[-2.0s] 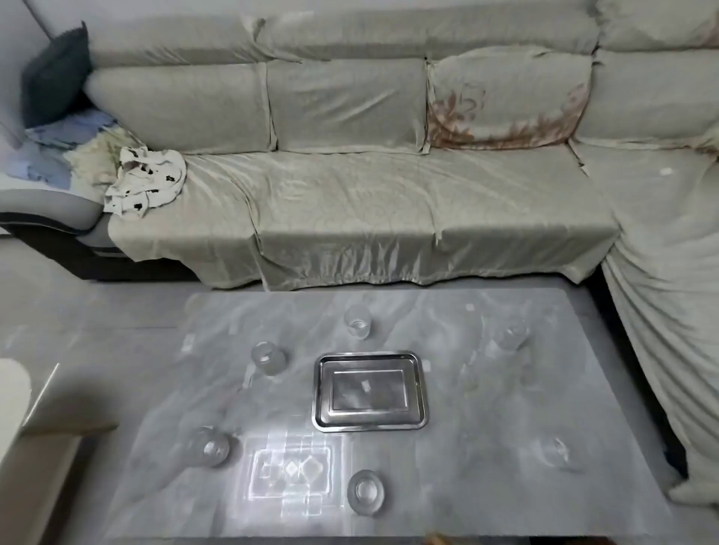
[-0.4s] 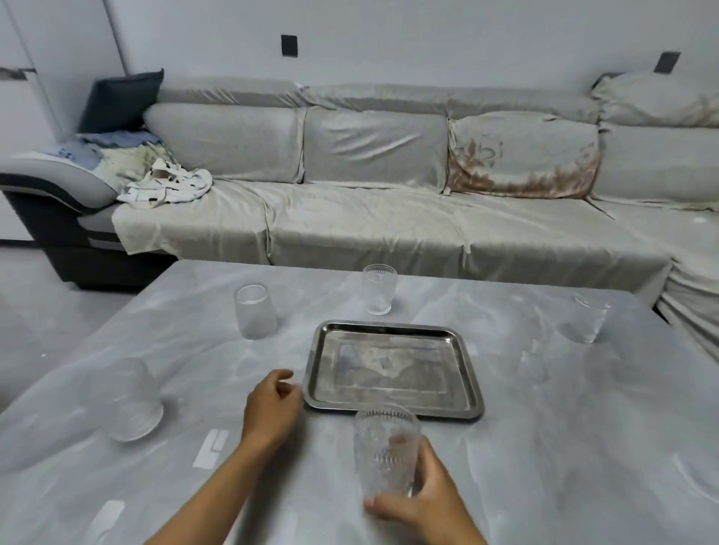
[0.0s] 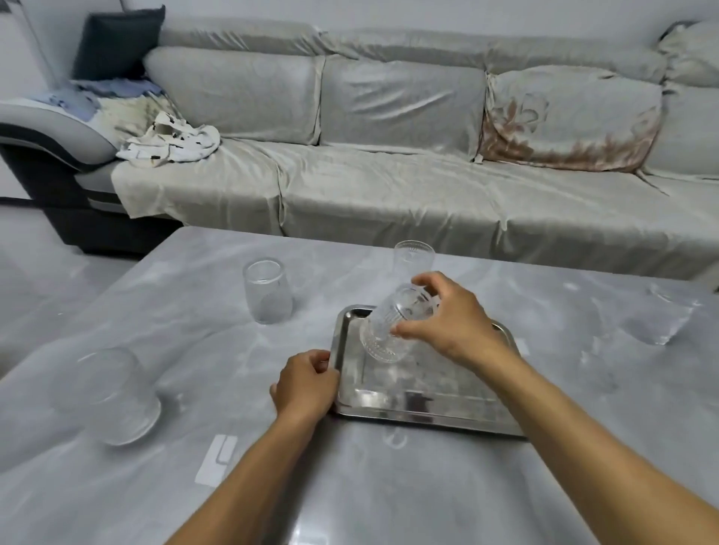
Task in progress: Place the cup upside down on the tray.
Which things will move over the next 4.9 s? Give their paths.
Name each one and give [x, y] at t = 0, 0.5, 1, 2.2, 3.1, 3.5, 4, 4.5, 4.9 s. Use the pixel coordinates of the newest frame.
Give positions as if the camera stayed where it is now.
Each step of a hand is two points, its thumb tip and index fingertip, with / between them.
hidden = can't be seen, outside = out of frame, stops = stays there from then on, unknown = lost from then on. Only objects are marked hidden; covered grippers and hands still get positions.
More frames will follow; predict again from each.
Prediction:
ribbed clear glass cup: [395, 323] [371, 322] stops
ribbed clear glass cup: [110, 397] [110, 397] [110, 397] [449, 371] [422, 324] stops
ribbed clear glass cup: [268, 291] [268, 291] [268, 291] [268, 291] [268, 291] [266, 287] [256, 270] [484, 347] [548, 334]
left hand: [335, 375]/[341, 369] [337, 366]/[343, 364] [271, 346]/[261, 317] [380, 377]/[362, 335] [333, 366]/[337, 362] [289, 295]/[246, 262] [259, 257]/[239, 263] [509, 393]/[477, 371] [370, 388]/[377, 366]
right hand: [388, 332]/[409, 283] [359, 327]/[373, 292] [378, 394]/[381, 352] [474, 349]/[433, 363] [399, 343]/[438, 303] [418, 414]/[442, 360] [392, 434]/[396, 415] [482, 405]/[517, 333] [539, 316]/[577, 291]

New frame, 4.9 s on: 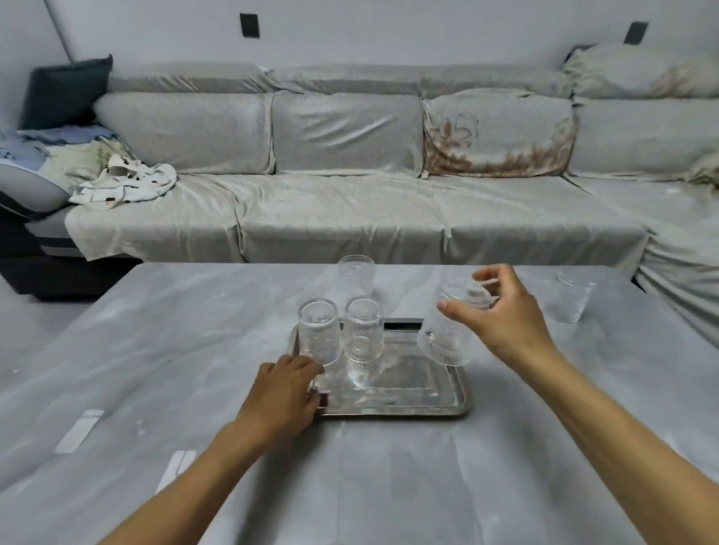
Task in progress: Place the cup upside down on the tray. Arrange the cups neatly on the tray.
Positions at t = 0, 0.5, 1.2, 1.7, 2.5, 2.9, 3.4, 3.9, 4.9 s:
ribbed clear glass cup: [455, 321] [404, 331] stops
ribbed clear glass cup: hidden hidden hidden outside [614, 429] [358, 366] [307, 369] [314, 367] [314, 367]
left hand: [316, 389]/[323, 369] [318, 391]/[331, 368] [315, 392]/[328, 376] [434, 415]/[431, 348] [455, 414]/[452, 381] [338, 371]/[322, 349] [327, 369]/[297, 328] [328, 369]/[306, 328] [263, 324]/[265, 318]
right hand: [436, 306]/[469, 282] [389, 329]/[415, 299] [398, 352]/[424, 318] [500, 428]/[531, 378] [618, 428]/[635, 444] [371, 381]/[379, 385] [367, 425]/[368, 404] [370, 438]/[371, 417] [361, 267]/[363, 275]

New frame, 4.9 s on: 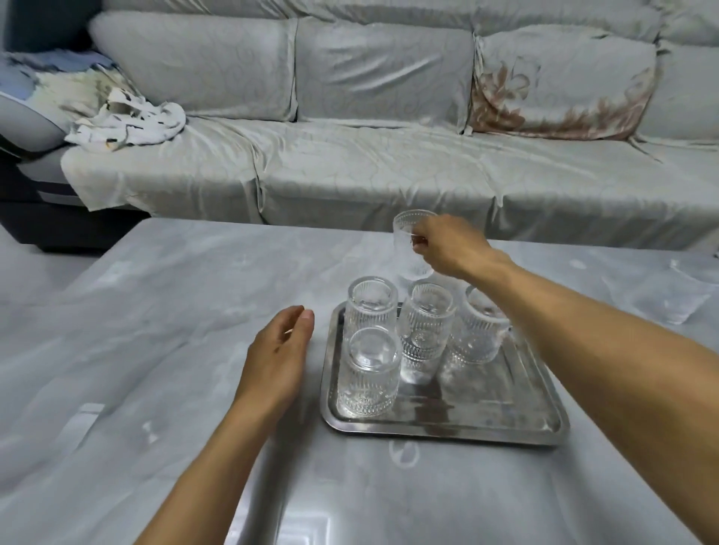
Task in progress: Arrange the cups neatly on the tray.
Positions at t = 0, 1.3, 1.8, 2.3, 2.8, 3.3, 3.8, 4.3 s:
ribbed clear glass cup: [413, 243] [457, 361] [436, 368] stops
ribbed clear glass cup: [683, 291] [683, 291] [683, 291] [683, 291] [683, 291] [680, 287] outside [545, 366]
left hand: [306, 312]/[306, 302] [396, 357]/[393, 332] [385, 372]/[390, 349] [457, 378]/[464, 335] [654, 429]/[618, 370] [646, 426]/[621, 360] [630, 420]/[628, 397] [359, 386]/[338, 351]
right hand: [426, 241]/[427, 251] [434, 388]/[472, 338] [418, 391]/[453, 347] [512, 372]/[542, 324] outside [662, 280]/[710, 270] outside [531, 369]/[572, 333]

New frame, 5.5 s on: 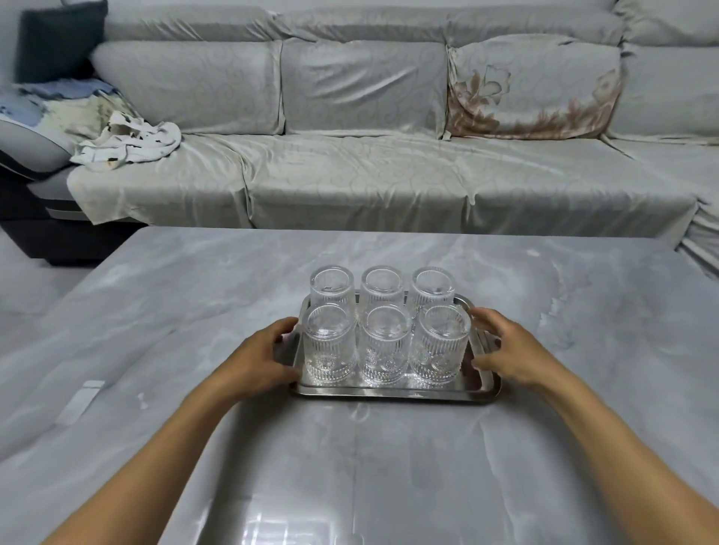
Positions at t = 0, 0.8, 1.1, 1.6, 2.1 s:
left hand: [298, 376]/[301, 322] [308, 353]/[319, 313] [307, 351]/[318, 307] [350, 316]/[349, 258] [333, 330]/[346, 271]
right hand: [471, 367]/[465, 313] [444, 353]/[442, 303] [442, 353]/[442, 304] [440, 317]/[425, 261] [442, 327]/[426, 271]

